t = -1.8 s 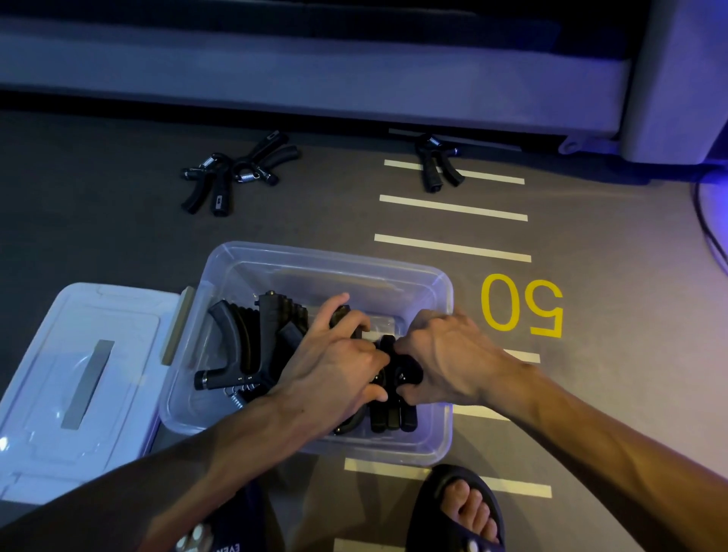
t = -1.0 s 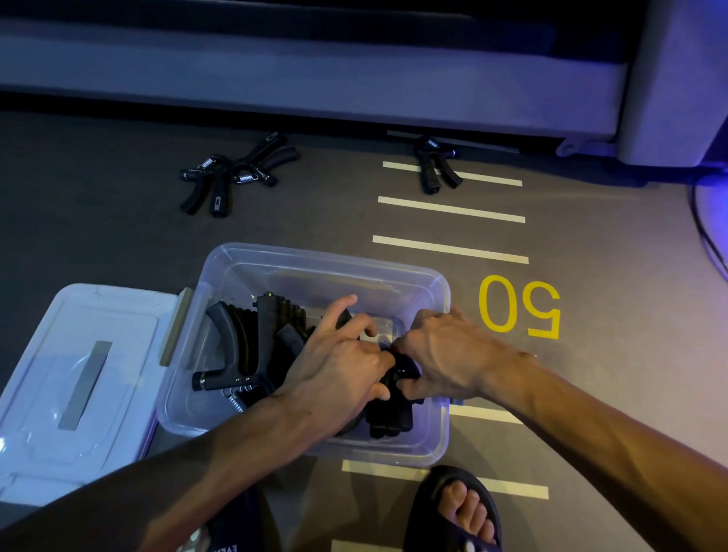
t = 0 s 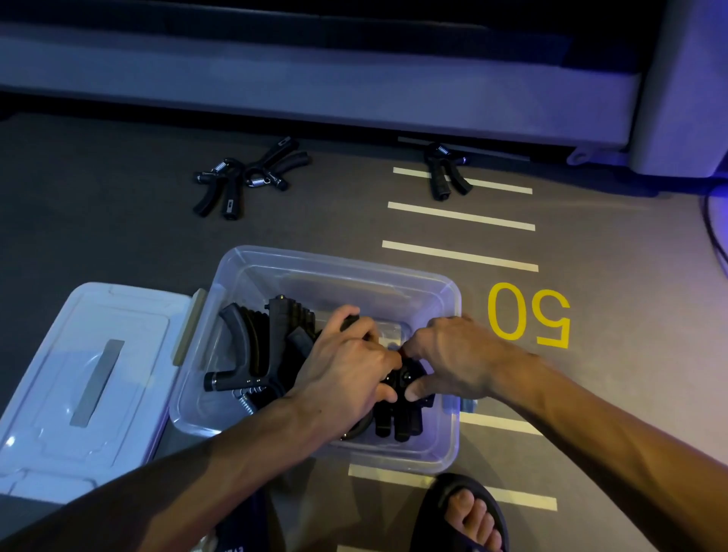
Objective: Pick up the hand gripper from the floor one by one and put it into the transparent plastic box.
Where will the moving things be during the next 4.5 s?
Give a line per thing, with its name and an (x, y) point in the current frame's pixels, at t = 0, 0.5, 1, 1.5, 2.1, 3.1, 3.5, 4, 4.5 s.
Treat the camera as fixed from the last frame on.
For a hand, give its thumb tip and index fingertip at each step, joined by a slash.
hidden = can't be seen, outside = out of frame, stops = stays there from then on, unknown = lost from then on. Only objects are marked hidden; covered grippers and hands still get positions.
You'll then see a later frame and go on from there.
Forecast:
left hand: (407, 390)/(403, 359) (398, 400)/(380, 370) (398, 395)/(381, 367) (409, 397)/(396, 362) (411, 390)/(395, 362) (413, 390)/(399, 359) (410, 385)/(391, 364) (413, 388)/(400, 364) (417, 389)/(404, 358)
right hand: (400, 388)/(402, 361) (401, 388)/(392, 354) (398, 389)/(397, 362) (413, 393)/(408, 360) (417, 381)/(411, 355) (423, 392)/(405, 345) (418, 391)/(405, 337) (417, 395)/(407, 351) (414, 399)/(407, 345)

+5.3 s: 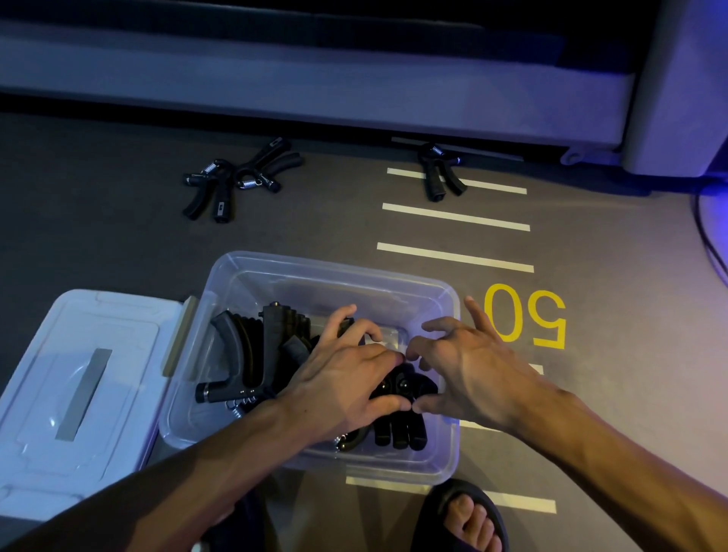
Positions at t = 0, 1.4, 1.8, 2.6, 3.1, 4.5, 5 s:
black hand gripper: (439, 171) (439, 171) (439, 171) (422, 187) (328, 181) (250, 298) (238, 290)
left hand: (414, 400)/(399, 365) (407, 382)/(396, 364) (358, 275)/(367, 265) (305, 240)/(310, 241) (223, 268)/(233, 247) (207, 270)/(223, 252) (209, 273)/(223, 252)
right hand: (410, 403)/(405, 352) (408, 388)/(407, 351) (440, 228)/(433, 226) (411, 227)/(410, 208) (364, 161)/(354, 146) (255, 290)/(251, 290) (243, 278)/(246, 281)

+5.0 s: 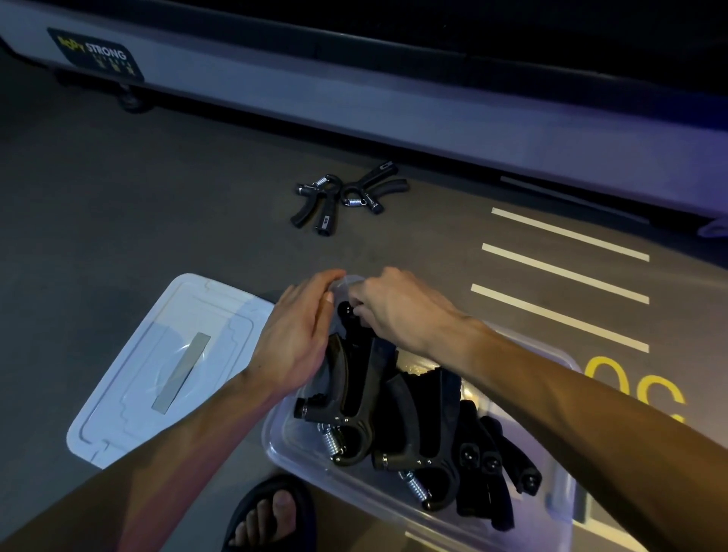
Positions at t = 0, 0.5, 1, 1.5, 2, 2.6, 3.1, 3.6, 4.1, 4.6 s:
black hand gripper: (357, 319) (368, 322) (375, 329) (378, 328) (365, 324) (373, 329) (367, 326) (424, 320) (419, 318) (413, 314)
left hand: (327, 294)/(341, 274) (330, 293)/(340, 274) (330, 292)/(341, 274) (330, 292)/(341, 273) (328, 291)/(340, 273) (353, 308)/(353, 273) (355, 308)/(356, 274) (401, 301)/(389, 270) (428, 286)/(433, 277) (360, 234)/(381, 236)
right hand: (358, 304)/(358, 307) (377, 304)/(372, 315) (389, 320)/(356, 317) (396, 312)/(383, 321) (377, 309)/(343, 307) (397, 291)/(368, 296) (403, 330)/(372, 321) (432, 323)/(419, 301) (439, 263)/(421, 227) (417, 290)/(437, 275)

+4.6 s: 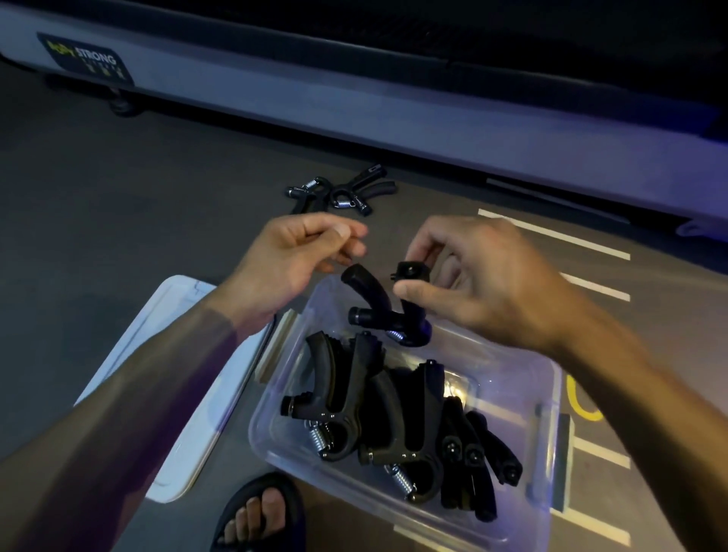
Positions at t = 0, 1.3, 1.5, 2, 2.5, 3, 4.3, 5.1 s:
black hand gripper: (394, 310) (360, 323) stops
black hand gripper: (309, 193) (309, 193) (309, 193) (309, 193) (311, 198) (321, 194) (425, 349) (423, 345)
left hand: (343, 233)/(364, 235) (336, 307)/(335, 300) (338, 306)/(333, 302) (319, 258)/(331, 266) (330, 239)/(328, 226) (313, 168)/(318, 167) (393, 323)/(408, 324) (375, 288)/(400, 285)
right hand: (396, 286)/(416, 271) (394, 325)/(376, 320) (383, 318)/(374, 315) (406, 265)/(397, 258) (408, 259)/(399, 257) (426, 237)/(417, 226) (441, 357)/(445, 346) (460, 317)/(456, 312)

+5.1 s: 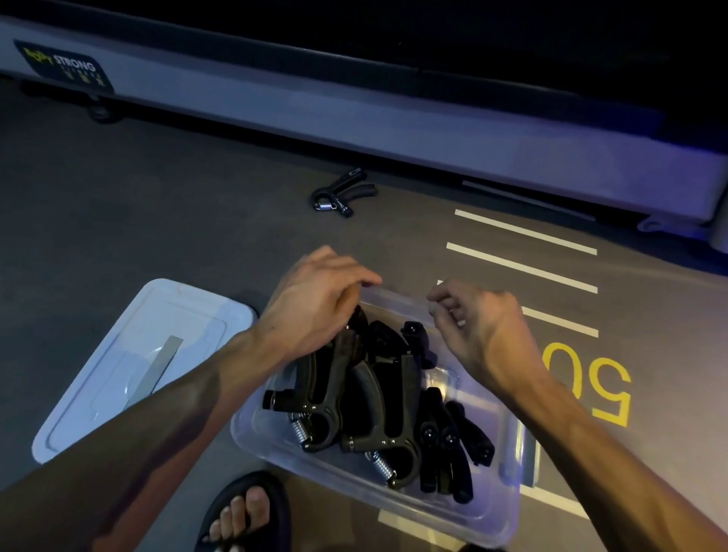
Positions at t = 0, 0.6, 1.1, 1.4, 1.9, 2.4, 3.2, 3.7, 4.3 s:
black hand gripper: (341, 193) (341, 193) (346, 198) (373, 212) (481, 242) (493, 337) (463, 374) (464, 380) (472, 398)
left hand: (352, 281)/(376, 279) (341, 233)/(351, 210) (351, 223)/(348, 223) (361, 203)/(366, 206) (419, 234)/(421, 242) (432, 309)/(444, 306) (476, 462)/(459, 418) (468, 456)/(451, 425) (471, 455)/(455, 426)
right hand: (433, 307)/(429, 303) (423, 256)/(413, 254) (429, 260)/(422, 259) (432, 257)/(426, 253) (509, 249)/(515, 233) (506, 345)/(547, 343) (457, 373)/(477, 363) (476, 403)/(499, 397) (472, 399)/(496, 387)

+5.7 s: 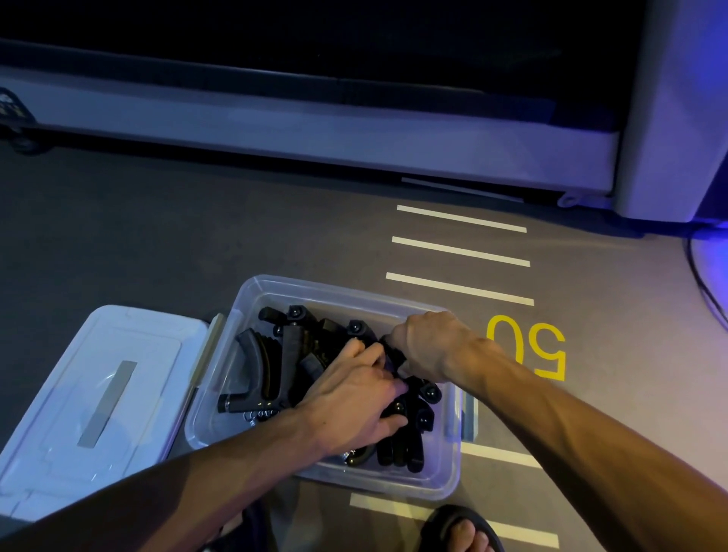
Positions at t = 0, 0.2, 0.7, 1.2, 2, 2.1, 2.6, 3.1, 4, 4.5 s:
black hand gripper: (409, 371) (416, 364) (411, 355) (417, 373) (410, 368) (413, 363) (418, 346) (415, 371) (414, 373) (412, 378)
left hand: (417, 422)/(406, 395) (419, 414)/(395, 392) (402, 345)/(411, 316) (395, 350)/(412, 345) (364, 318)/(389, 305) (374, 330)/(390, 314) (419, 353)/(410, 336) (405, 368)/(405, 354) (415, 427)/(399, 396) (408, 422)/(389, 400)
right hand: (395, 369)/(395, 342) (402, 347)/(414, 334) (415, 365)/(438, 378) (396, 345)/(418, 339) (393, 352)/(402, 330) (397, 329)/(406, 321) (442, 336)/(446, 349) (424, 381)/(432, 378) (420, 367)/(414, 349) (421, 424)/(421, 383)

